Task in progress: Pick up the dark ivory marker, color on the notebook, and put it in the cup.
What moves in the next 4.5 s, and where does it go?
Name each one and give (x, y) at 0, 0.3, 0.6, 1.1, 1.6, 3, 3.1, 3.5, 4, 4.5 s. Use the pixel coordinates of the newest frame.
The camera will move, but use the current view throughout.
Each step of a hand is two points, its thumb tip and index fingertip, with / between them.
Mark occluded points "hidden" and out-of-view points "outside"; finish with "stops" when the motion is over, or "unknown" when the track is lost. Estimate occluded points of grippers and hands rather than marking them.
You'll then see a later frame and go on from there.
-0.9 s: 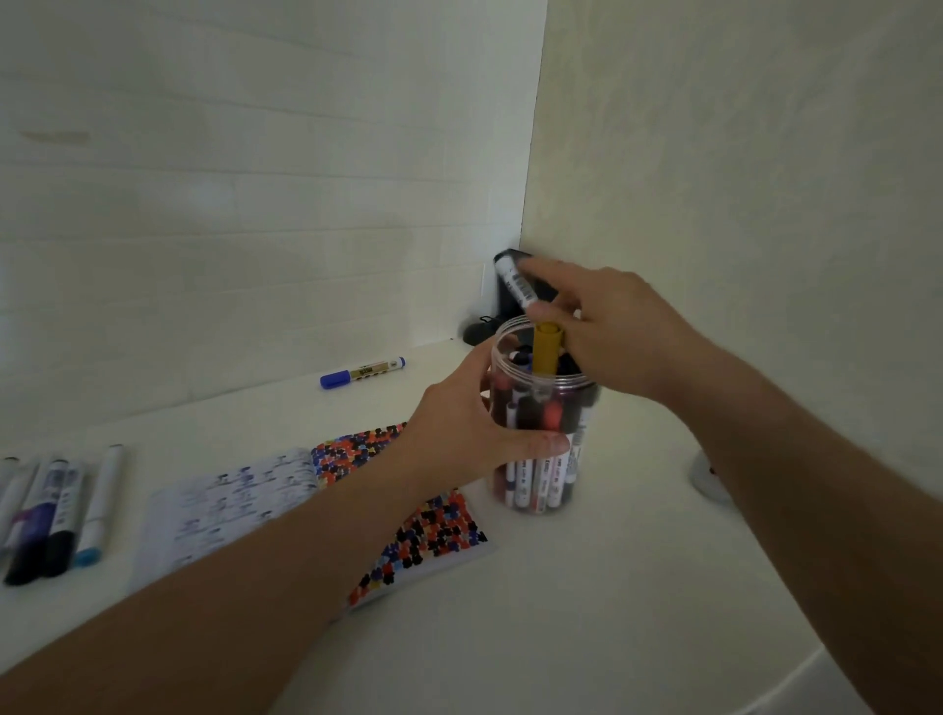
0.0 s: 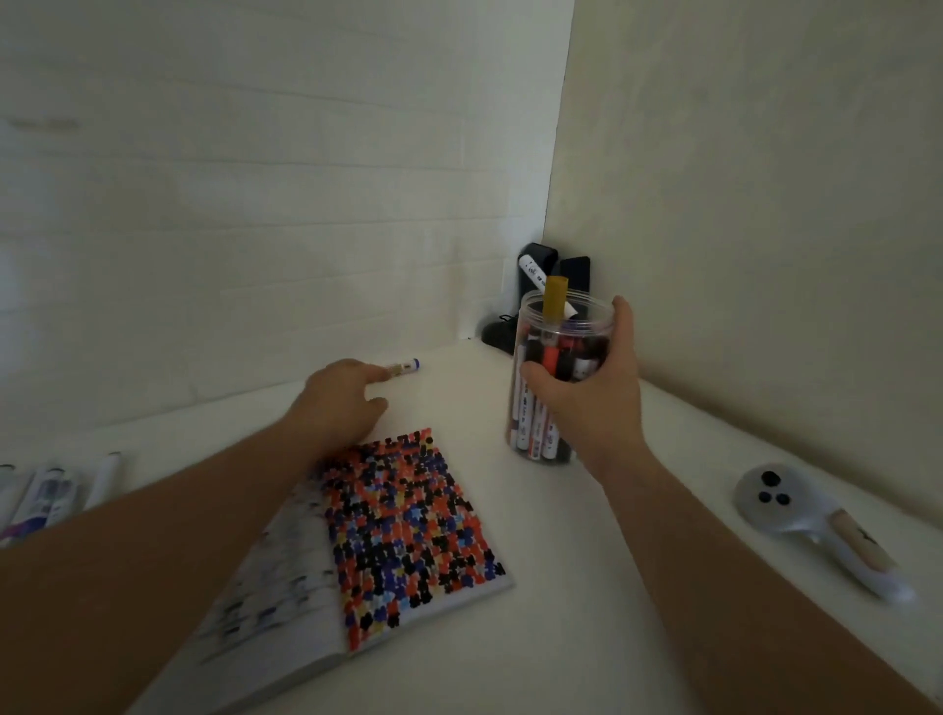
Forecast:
white marker with blue cap: (386, 372) (376, 374) (373, 375) (403, 447) (385, 490) (432, 521) (432, 537) (449, 540) (445, 549) (441, 550)
left hand: (385, 400)/(384, 374) (366, 398)/(334, 367) (361, 385)/(334, 396) (353, 469)/(350, 447) (402, 497)/(385, 490) (365, 565)/(390, 550) (370, 569)/(389, 557) (372, 566)/(407, 575) stops
right hand: (522, 368)/(608, 291) (511, 365)/(612, 300) (528, 343)/(598, 276) (386, 424)/(385, 434) (375, 473)/(396, 493) (419, 545)/(429, 535) (408, 554)/(438, 552) (423, 562)/(457, 557) (414, 572)/(451, 558) (417, 576)/(453, 563)

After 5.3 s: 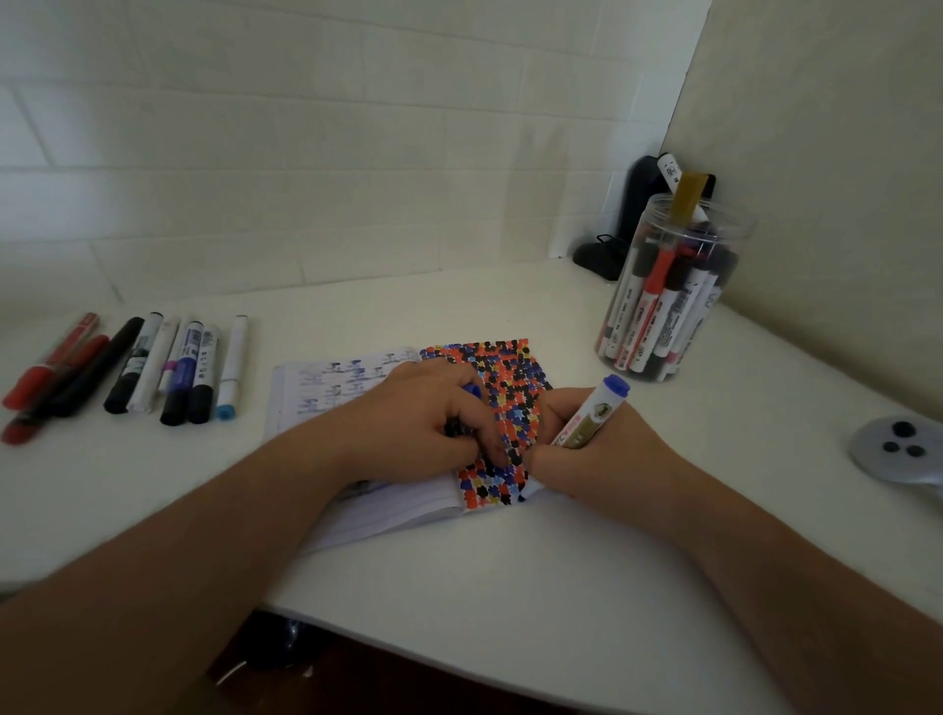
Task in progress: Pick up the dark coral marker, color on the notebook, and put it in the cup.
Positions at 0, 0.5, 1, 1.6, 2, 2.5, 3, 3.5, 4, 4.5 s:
white marker with blue cap: (579, 426) (571, 374) (531, 379) (512, 376) (521, 371) (189, 263) (173, 292) (156, 323) (138, 355) (138, 355)
left hand: (479, 439)/(520, 442) (479, 410)/(472, 349) (482, 394)/(483, 359) (456, 327)/(466, 367) (484, 374)/(478, 396) (176, 274)/(197, 259) (159, 354)/(170, 372) (173, 351)/(204, 337) (500, 504)/(494, 411) (485, 495)/(480, 407)
right hand: (529, 458)/(557, 455) (595, 365)/(566, 363) (567, 368)/(557, 368) (537, 372)/(520, 391) (552, 364)/(544, 367) (496, 424)/(487, 377) (500, 419)/(484, 396) (506, 416)/(486, 397) (515, 429)/(510, 405) (516, 429)/(512, 411)

